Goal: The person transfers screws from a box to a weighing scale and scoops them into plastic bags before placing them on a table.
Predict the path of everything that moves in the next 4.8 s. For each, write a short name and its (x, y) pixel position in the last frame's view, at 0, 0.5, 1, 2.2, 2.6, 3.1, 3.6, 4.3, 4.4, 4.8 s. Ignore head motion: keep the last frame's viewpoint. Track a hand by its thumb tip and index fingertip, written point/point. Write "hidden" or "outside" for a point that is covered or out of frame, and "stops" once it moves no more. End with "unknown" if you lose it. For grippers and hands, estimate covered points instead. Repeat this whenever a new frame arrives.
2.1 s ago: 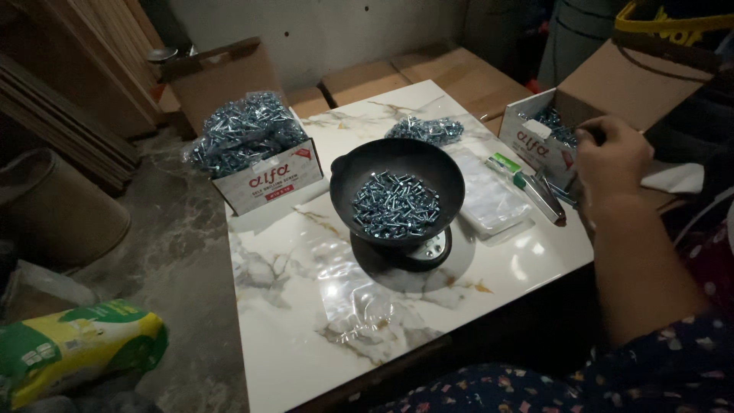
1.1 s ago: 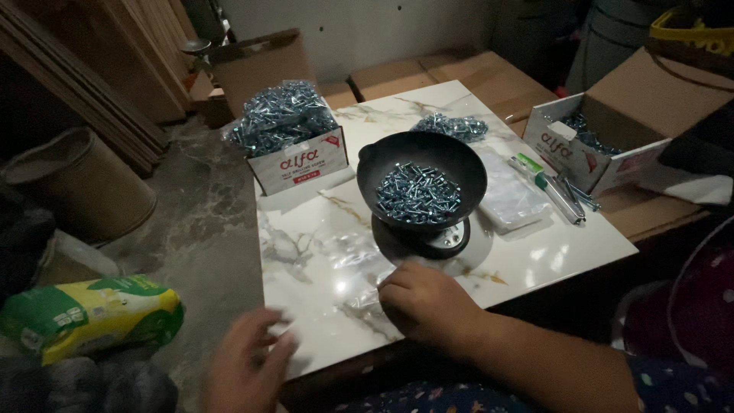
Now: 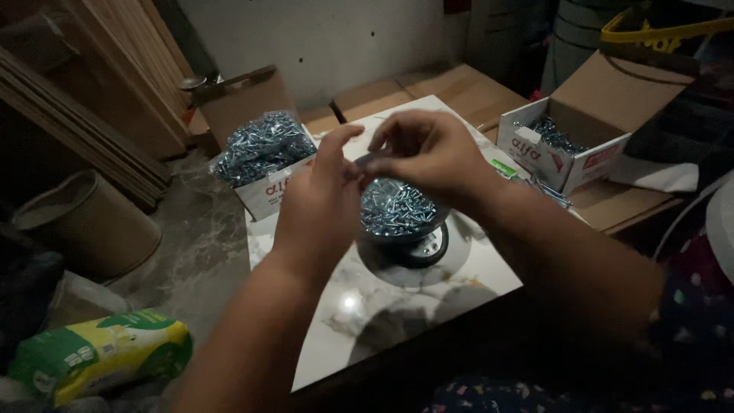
clear plastic bag: (384, 201) (386, 160) (371, 165) (365, 171) (340, 175) (362, 189) (388, 203) stops
handful of silver screws: hidden hidden hidden hidden (375, 222) (401, 192) (411, 137) (396, 139) (396, 144) (393, 167)
left hand: (362, 180)/(359, 131) (370, 114)/(373, 125) (355, 118)/(342, 139) (330, 153)/(340, 142) (315, 157)/(343, 142) (339, 155)/(361, 150) (372, 183)/(386, 174) (385, 175)/(390, 175) stops
right hand: (365, 172)/(367, 150) (399, 140)/(379, 114) (381, 135)/(379, 137) (376, 160)/(379, 133) (379, 235)/(364, 203) (377, 184)/(374, 176) (398, 114)/(401, 126) (390, 101)/(388, 119) (391, 104)/(384, 119) (386, 108)/(380, 113)

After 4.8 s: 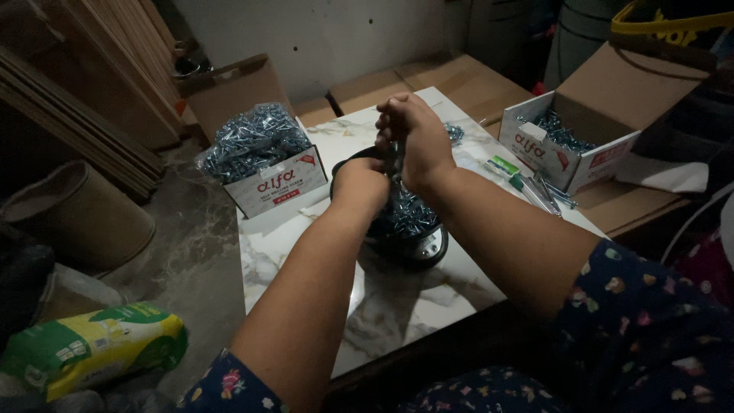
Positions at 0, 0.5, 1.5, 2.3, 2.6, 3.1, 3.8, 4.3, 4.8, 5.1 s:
clear plastic bag: (392, 206) (394, 202) (374, 186) (367, 190) (373, 195) (374, 196) (374, 194) (349, 151) (363, 178) (365, 193)
handful of silver screws: (396, 166) (396, 203) (374, 193) hidden hidden hidden hidden hidden hidden hidden
handful of silver screws: hidden hidden hidden (414, 183) (408, 159) (374, 111) (369, 136) hidden hidden hidden
left hand: (385, 176)/(388, 171) (377, 179)/(382, 171) (337, 160)/(361, 141) (338, 167)/(353, 144) (363, 163)/(375, 144) (378, 153)/(392, 156) (372, 151)/(380, 149) (332, 114)/(338, 93) (352, 136)/(362, 126) (353, 152)/(359, 141)
right hand: (389, 103)/(382, 108) (373, 159)/(373, 134) (393, 194)/(402, 170) (393, 166)/(391, 164) (406, 131)/(405, 137) (374, 63)/(371, 83) (357, 77)/(355, 93) (373, 190)/(375, 182) (391, 237)/(393, 223) (375, 244)/(394, 239)

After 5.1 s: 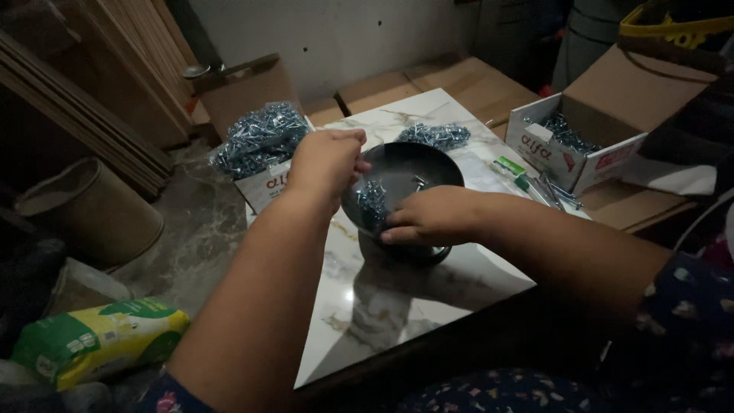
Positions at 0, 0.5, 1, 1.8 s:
handful of silver screws: (407, 226) (416, 199) (416, 139) (393, 111)
left hand: (360, 149)/(366, 139) (355, 157)/(361, 138) (376, 166)/(389, 146) (384, 153)/(401, 140)
right hand: (380, 238)/(398, 234) (390, 194)/(400, 202) (412, 107)/(411, 117) (387, 66)/(389, 90)

